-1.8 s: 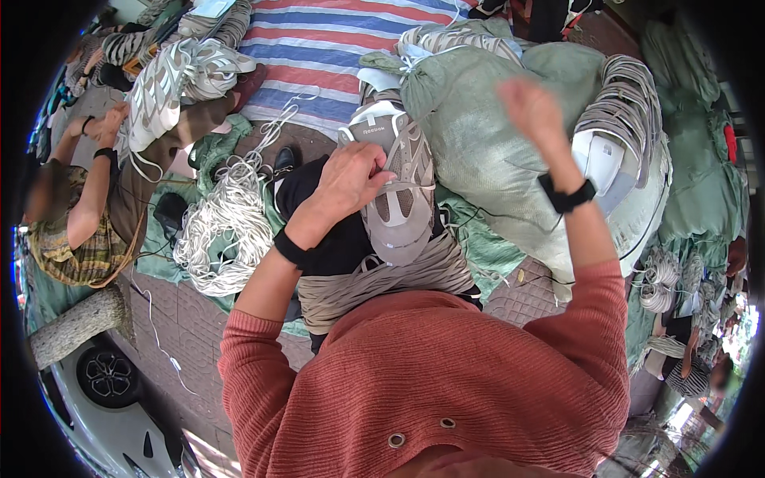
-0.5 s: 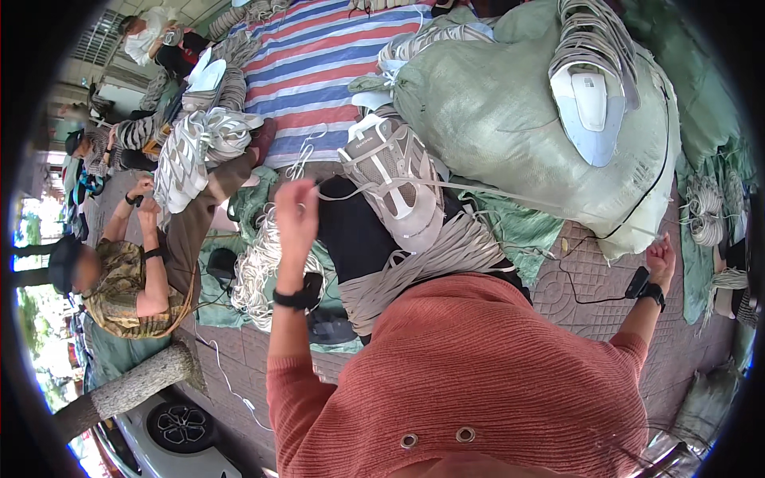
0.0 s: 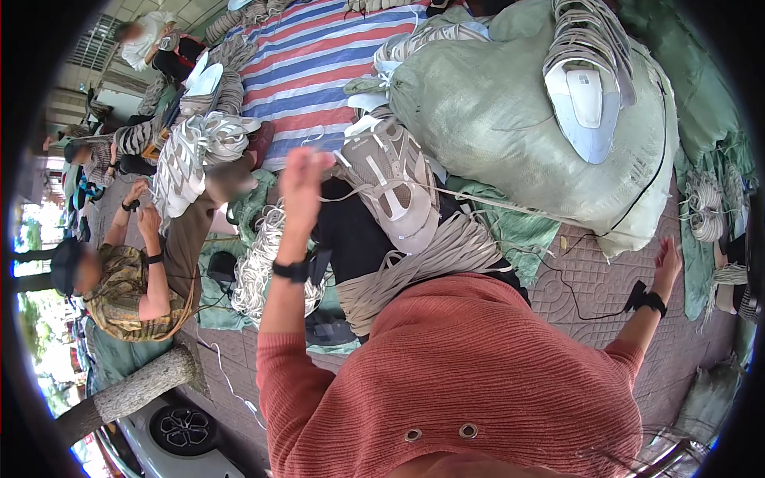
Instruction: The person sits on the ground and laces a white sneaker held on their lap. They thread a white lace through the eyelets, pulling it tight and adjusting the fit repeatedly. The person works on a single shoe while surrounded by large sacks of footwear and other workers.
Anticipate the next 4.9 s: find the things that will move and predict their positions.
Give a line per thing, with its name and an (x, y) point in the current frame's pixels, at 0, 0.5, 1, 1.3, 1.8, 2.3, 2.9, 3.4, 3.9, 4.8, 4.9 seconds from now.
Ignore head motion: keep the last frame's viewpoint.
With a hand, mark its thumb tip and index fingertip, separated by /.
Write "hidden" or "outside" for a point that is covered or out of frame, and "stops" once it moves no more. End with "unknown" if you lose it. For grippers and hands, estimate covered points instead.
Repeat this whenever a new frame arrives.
flat pale grey shoelace: (402, 184) (389, 186) (390, 182) (390, 187) (392, 188) (397, 190) (384, 193) (344, 214) (396, 184) (392, 178) (389, 182)
left hand: (319, 162)/(318, 160) (331, 208)/(330, 184) (380, 172)/(380, 173) (375, 177)/(371, 168) (383, 187)/(391, 179) (386, 182)/(395, 176) (332, 150)/(336, 145) (87, 238)/(84, 236) (374, 184)/(374, 177) stops
right hand: (672, 235)/(665, 235) (441, 170)/(439, 182) (397, 172)/(397, 176) (408, 179)/(411, 184) (404, 189)/(409, 189) (410, 185)/(400, 169) (409, 183)/(404, 173) (409, 175)/(400, 170) (418, 183)/(416, 180) (406, 177)/(391, 167) (406, 186)/(398, 182)

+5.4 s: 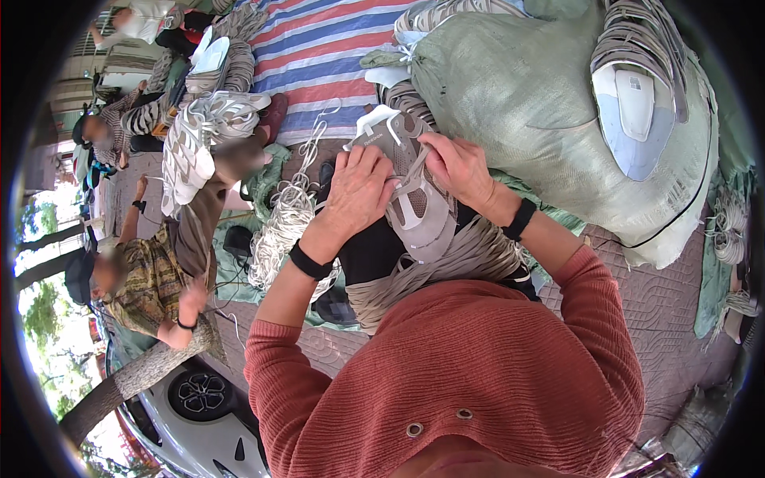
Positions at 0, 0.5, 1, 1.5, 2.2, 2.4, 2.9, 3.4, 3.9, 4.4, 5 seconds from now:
flat pale grey shoelace: (410, 177) (415, 181) (411, 188) (413, 180) (383, 185) (358, 186) (346, 196) (377, 210) (420, 177) (395, 184) (391, 184)
left hand: (389, 181)/(388, 173) (398, 187)/(386, 179) (399, 186)/(388, 177) (393, 178)/(384, 175) (285, 154)/(280, 185) (199, 188)/(213, 204) (159, 293)/(157, 285) (199, 368)/(195, 361) (364, 195)/(364, 191) (376, 195)/(377, 195) (384, 201)/(370, 193)
right hand: (433, 153)/(425, 141) (448, 171)/(445, 165) (447, 202)/(444, 194) (441, 162)/(453, 166) (419, 170)/(416, 165) (395, 195)/(391, 183) (382, 217)/(382, 209) (672, 25)/(658, 10) (697, 78)/(688, 68) (398, 166)/(387, 173) (390, 179)/(387, 179)

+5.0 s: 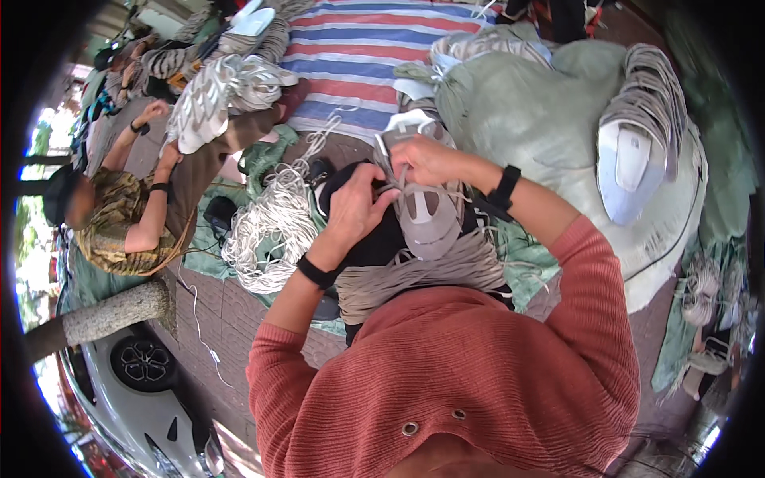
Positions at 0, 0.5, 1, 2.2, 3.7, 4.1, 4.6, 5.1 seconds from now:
flat pale grey shoelace: (404, 183) (424, 183) (419, 173) (422, 183) (419, 185) (421, 183) (415, 185) (424, 187)
left hand: (394, 197)/(383, 186) (380, 183)/(378, 197) (386, 184)/(381, 185) (396, 189)/(395, 184) (394, 186)/(393, 174) (399, 162)/(399, 159) (278, 215)/(269, 227) (411, 176)/(411, 170)
right hand: (404, 178)/(400, 177) (574, 25)/(554, 12) (462, 100)/(450, 96) (420, 141)/(411, 136) (440, 195)/(445, 191) (448, 160)/(445, 167) (454, 169)/(448, 169) (442, 181)/(443, 183)

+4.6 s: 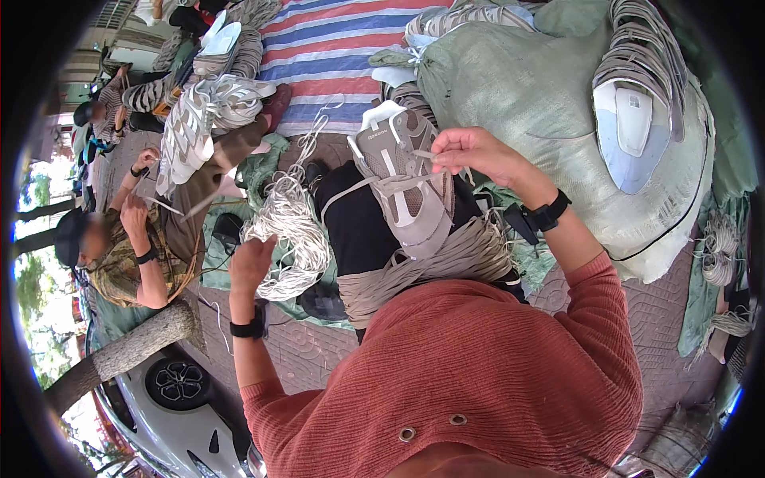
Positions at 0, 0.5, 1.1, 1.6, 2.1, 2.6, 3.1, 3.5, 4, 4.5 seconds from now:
flat pale grey shoelace: (402, 179) (411, 180) (413, 180) (411, 182) (413, 182) (372, 190) (387, 179) (382, 182) (387, 180) (401, 178)
left hand: (274, 229)/(268, 241) (396, 171)/(395, 164) (403, 175)/(407, 163) (403, 178)/(407, 168) (396, 170)/(397, 166) (85, 271)/(87, 281) (210, 210)/(189, 200) (400, 239)/(415, 222) (402, 238)/(419, 220) (384, 188)/(388, 177)
right hand: (437, 158)/(432, 158) (429, 171)/(431, 172) (426, 171)/(429, 181) (427, 178)/(427, 161) (422, 173)/(417, 148) (423, 163)/(423, 150) (422, 166)/(417, 157) (417, 198)/(416, 194) (414, 153)/(410, 146) (426, 163)/(418, 160)

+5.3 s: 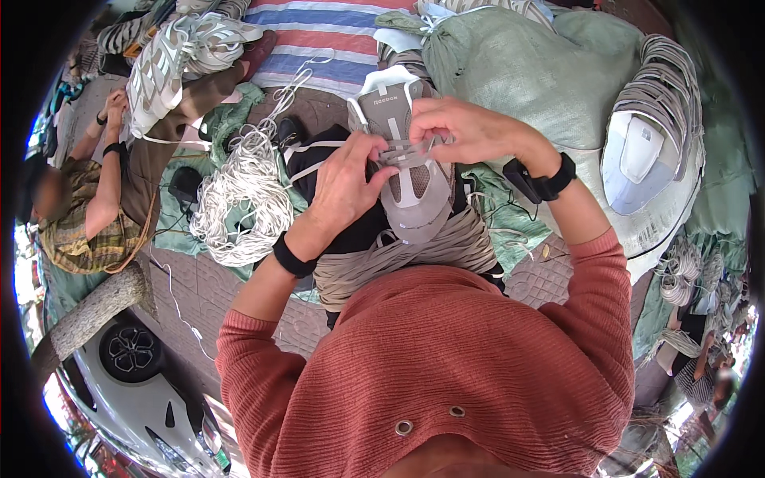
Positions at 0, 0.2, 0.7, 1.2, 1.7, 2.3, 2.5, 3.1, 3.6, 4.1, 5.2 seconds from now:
flat pale grey shoelace: (402, 152) (388, 152) (389, 151) (389, 151) (393, 150) (401, 145) (409, 143) (403, 153) (408, 149) (389, 148) (347, 152)
left hand: (389, 167)/(386, 146) (395, 197)/(408, 178) (397, 204)/(417, 188) (396, 205)/(417, 189) (396, 205)/(419, 189) (392, 166)/(388, 142) (402, 151)/(395, 135) (384, 149)/(383, 141) (387, 146)/(389, 132) (325, 137)/(312, 148) (116, 254)/(112, 240)
right hand: (428, 157)/(425, 147) (424, 153)/(421, 150) (426, 160)/(427, 156) (413, 122)/(413, 117) (430, 141)/(423, 140) (433, 124)/(425, 120) (433, 136)/(422, 132) (425, 150)/(417, 145) (434, 131)/(439, 123) (437, 137)/(437, 134) (368, 152)/(365, 151)

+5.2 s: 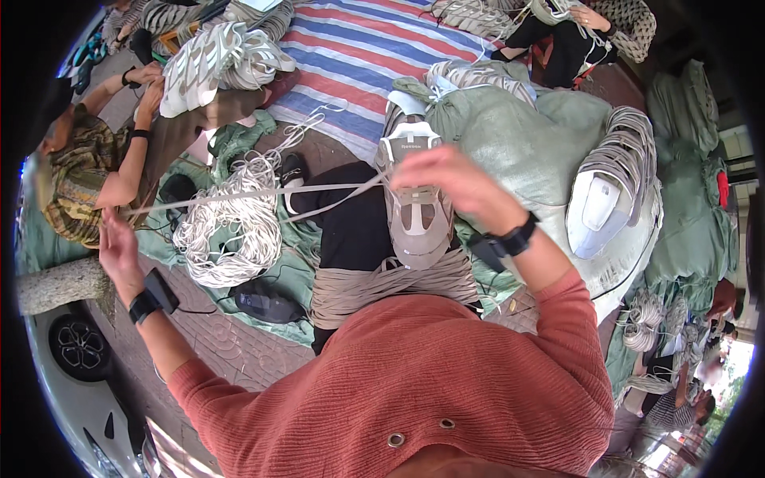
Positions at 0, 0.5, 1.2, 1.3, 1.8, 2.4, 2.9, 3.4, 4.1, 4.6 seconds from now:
flat pale grey shoelace: (365, 185) (412, 187) (415, 189) (409, 188) (399, 179) (405, 186) (420, 177) (440, 176) (396, 186) (402, 186)
left hand: (102, 227)/(103, 211) (142, 233)/(140, 227) (376, 183)/(373, 182) (379, 183)/(375, 183) (388, 182)/(385, 184) (383, 196)/(379, 192) (377, 185)/(381, 183) (408, 180)/(409, 169) (257, 236)/(249, 253) (393, 178)/(391, 171)
right hand: (395, 182)/(390, 182) (653, 162)/(650, 156) (460, 134)/(448, 132) (413, 158)/(404, 155) (403, 180)/(396, 171) (423, 158)/(414, 159) (621, 109)/(617, 97) (536, 115)/(529, 114) (434, 170)/(428, 173) (417, 188)/(420, 190)

